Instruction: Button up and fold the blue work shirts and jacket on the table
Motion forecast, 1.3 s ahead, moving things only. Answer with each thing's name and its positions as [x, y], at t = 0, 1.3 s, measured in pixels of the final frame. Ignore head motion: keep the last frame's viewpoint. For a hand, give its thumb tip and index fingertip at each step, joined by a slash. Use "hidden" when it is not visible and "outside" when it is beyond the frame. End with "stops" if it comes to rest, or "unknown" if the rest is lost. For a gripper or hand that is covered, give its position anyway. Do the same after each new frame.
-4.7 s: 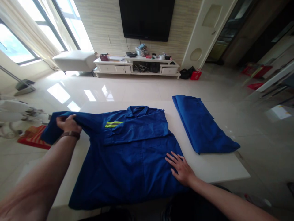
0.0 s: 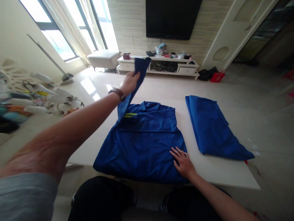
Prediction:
left hand: [140, 72]/[143, 76] [124, 134]/[126, 127]

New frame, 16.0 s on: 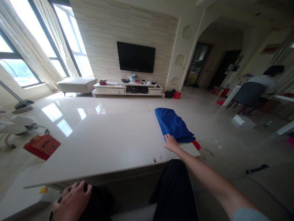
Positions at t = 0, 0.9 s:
left hand: [90, 194]/[92, 188] [92, 190]/[96, 182]

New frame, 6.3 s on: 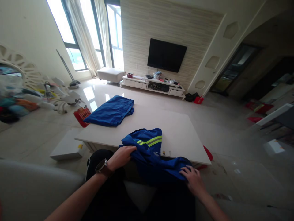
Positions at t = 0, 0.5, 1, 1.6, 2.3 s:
blue work shirt with yellow reflective stripes: [152, 157] [147, 170] [185, 24] [157, 131] [156, 130]
left hand: [129, 155]/[137, 153] [115, 155]/[119, 146] outside [133, 144]/[137, 142] [141, 147]/[139, 140]

